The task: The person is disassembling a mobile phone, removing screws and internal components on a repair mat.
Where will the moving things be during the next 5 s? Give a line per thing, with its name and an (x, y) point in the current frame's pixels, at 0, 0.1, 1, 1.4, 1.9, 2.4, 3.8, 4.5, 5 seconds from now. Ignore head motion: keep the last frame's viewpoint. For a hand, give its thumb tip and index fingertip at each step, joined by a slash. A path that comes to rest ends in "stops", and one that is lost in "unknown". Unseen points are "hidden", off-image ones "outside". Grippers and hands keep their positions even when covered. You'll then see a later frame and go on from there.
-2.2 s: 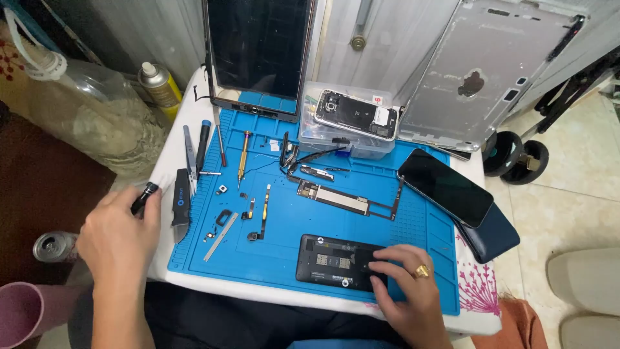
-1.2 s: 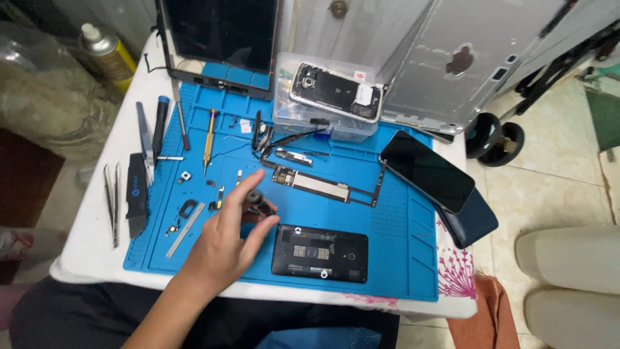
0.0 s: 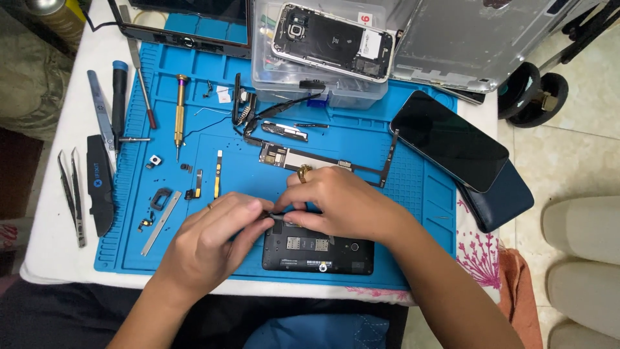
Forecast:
black precision screwdriver: (262, 213) (262, 213) (264, 206) (249, 198) (231, 188) (215, 179) hidden hidden hidden
left hand: (269, 223)/(254, 207) (275, 223)/(262, 212) (273, 218)/(268, 182) (263, 221)/(272, 195) (264, 219)/(259, 187) (239, 182)/(224, 168) (249, 238)/(273, 211) (271, 239)/(274, 213) (262, 236)/(273, 209)
right hand: (285, 219)/(276, 213) (286, 218)/(279, 212) (282, 220)/(279, 221) (281, 223)/(288, 217) (281, 218)/(274, 219) (279, 221)/(268, 218) (284, 212)/(277, 216) stops

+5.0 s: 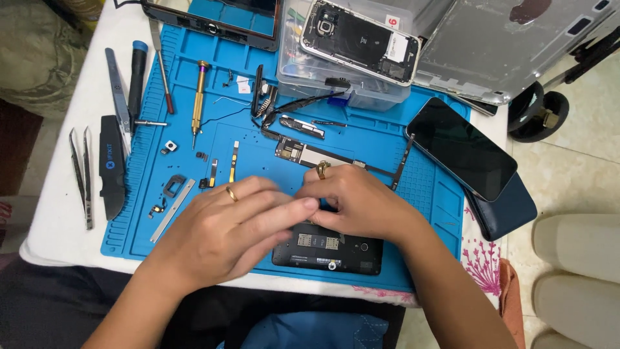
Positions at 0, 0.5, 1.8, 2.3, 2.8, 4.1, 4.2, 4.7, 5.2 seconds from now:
black precision screwdriver: hidden hidden (246, 215) (275, 240) hidden (231, 221) (221, 191) (232, 152) (222, 157)
left hand: (288, 228)/(307, 202) (284, 228)/(297, 190) (261, 233)/(234, 178) (277, 253)/(270, 228) (277, 254)/(285, 236) (259, 230)/(211, 176) (252, 203)/(214, 149) (251, 169)/(236, 142) (244, 169)/(228, 150)
right hand: (303, 207)/(298, 213) (299, 214)/(311, 214) (296, 265)/(283, 203) (294, 274)/(285, 211) (299, 224)/(284, 211) (296, 218)/(284, 209) (296, 217)/(284, 209) (297, 209)/(284, 202) (296, 212)/(283, 204)

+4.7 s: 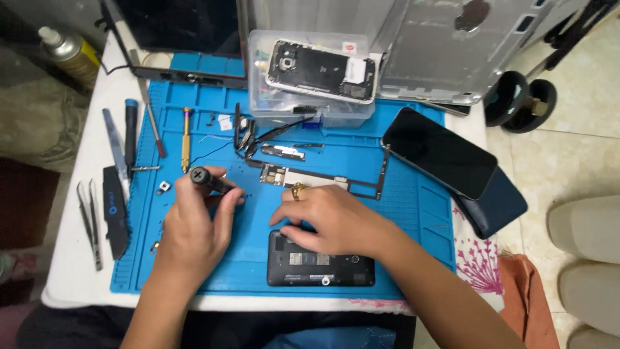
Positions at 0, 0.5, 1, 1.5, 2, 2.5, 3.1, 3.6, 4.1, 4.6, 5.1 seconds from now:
black precision screwdriver: (215, 184) (207, 190) (243, 269) hidden hidden hidden hidden hidden hidden hidden hidden
left hand: (235, 198)/(219, 175) (228, 199)/(212, 183) (259, 285)/(237, 246) (266, 285)/(255, 265) (272, 286)/(270, 275) (270, 289)/(272, 278) (270, 289)/(268, 287) (270, 287)/(263, 276) (270, 287)/(266, 279) stops
right hand: (282, 230)/(270, 224) (281, 232)/(269, 226) (280, 242)/(273, 232) stops

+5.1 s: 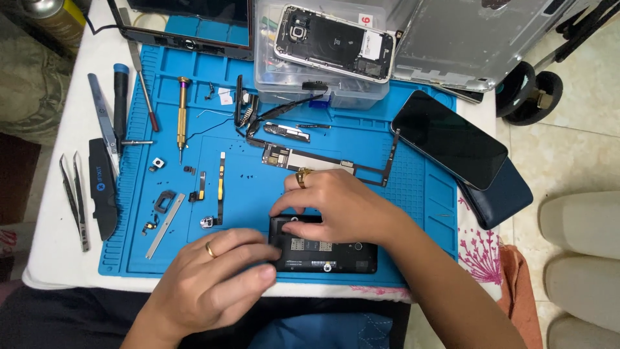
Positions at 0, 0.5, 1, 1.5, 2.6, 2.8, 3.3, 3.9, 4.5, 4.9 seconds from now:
black phone with exposed SIM slots: (323, 245) (323, 245) (323, 246) (323, 245) (316, 233) stops
left hand: (269, 274)/(270, 268) (274, 276)/(272, 268) (272, 275)/(275, 267) (269, 271)/(271, 261) (260, 262)/(270, 234) (270, 257)/(283, 230) (272, 266)/(271, 246) (265, 264)/(267, 243) (263, 265)/(265, 244) (272, 265)/(267, 248)
right hand: (282, 228)/(274, 216) (284, 227)/(274, 216) (282, 227)/(274, 216) (282, 227)/(273, 216) (288, 265)/(270, 201) (287, 264)/(268, 198) (289, 262)/(268, 197) (286, 265)/(268, 199) (285, 259)/(267, 199) (288, 251)/(267, 202)

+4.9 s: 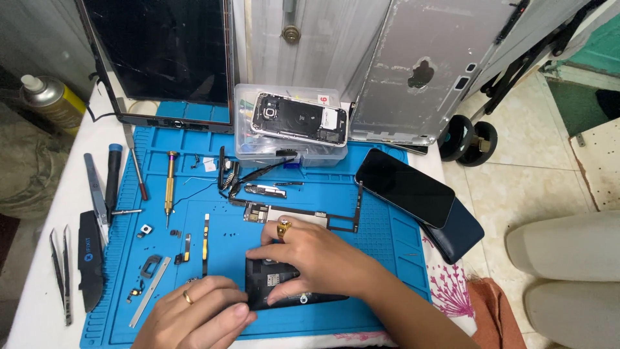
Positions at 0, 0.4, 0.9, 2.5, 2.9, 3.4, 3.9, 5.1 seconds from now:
black precision screwdriver: hidden hidden (195, 239) hidden (170, 298) (231, 253) (240, 257) hidden
left hand: (256, 317)/(250, 300) (255, 312)/(248, 294) (217, 251)/(202, 219) (160, 329)/(231, 266) (207, 305)/(206, 272) (248, 262)/(225, 239) (254, 269)/(233, 245) (270, 268)/(270, 255)
right hand: (271, 302)/(249, 255) (272, 299)/(253, 253) (272, 297)/(250, 253) (271, 297)/(255, 251) (270, 265)/(251, 252) (277, 253)/(260, 252) (271, 265)/(264, 264) (274, 261)/(261, 260)

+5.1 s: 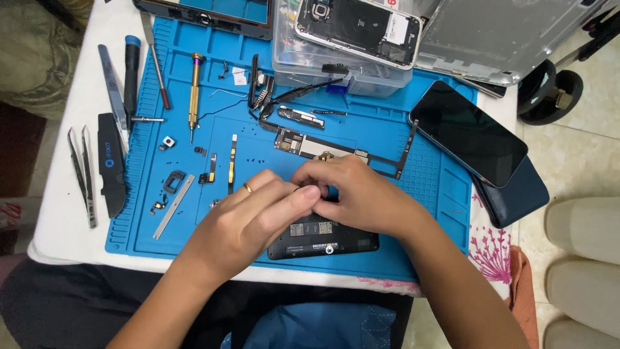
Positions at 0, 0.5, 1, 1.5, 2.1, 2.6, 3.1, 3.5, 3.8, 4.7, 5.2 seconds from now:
black precision screwdriver: hidden hidden hidden hidden hidden hidden hidden hidden hidden (227, 148) (203, 149)
left hand: (304, 206)/(311, 191) (298, 204)/(309, 181) (293, 206)/(313, 186) (300, 202)/(311, 185) (295, 205)/(307, 186) (295, 207)/(310, 189) (291, 205)/(302, 180) (299, 205)/(301, 181) (297, 205)/(303, 175) (248, 165)/(232, 141) (233, 160)/(211, 143)
right hand: (307, 198)/(294, 196) (302, 199)/(294, 194) (307, 199)/(291, 191) (306, 199)/(291, 184) (304, 200)/(291, 179) (303, 202)/(288, 179) (306, 203)/(291, 179) (306, 202)/(294, 180) (309, 200)/(293, 180) (305, 207)/(294, 192) (333, 171)/(348, 174)

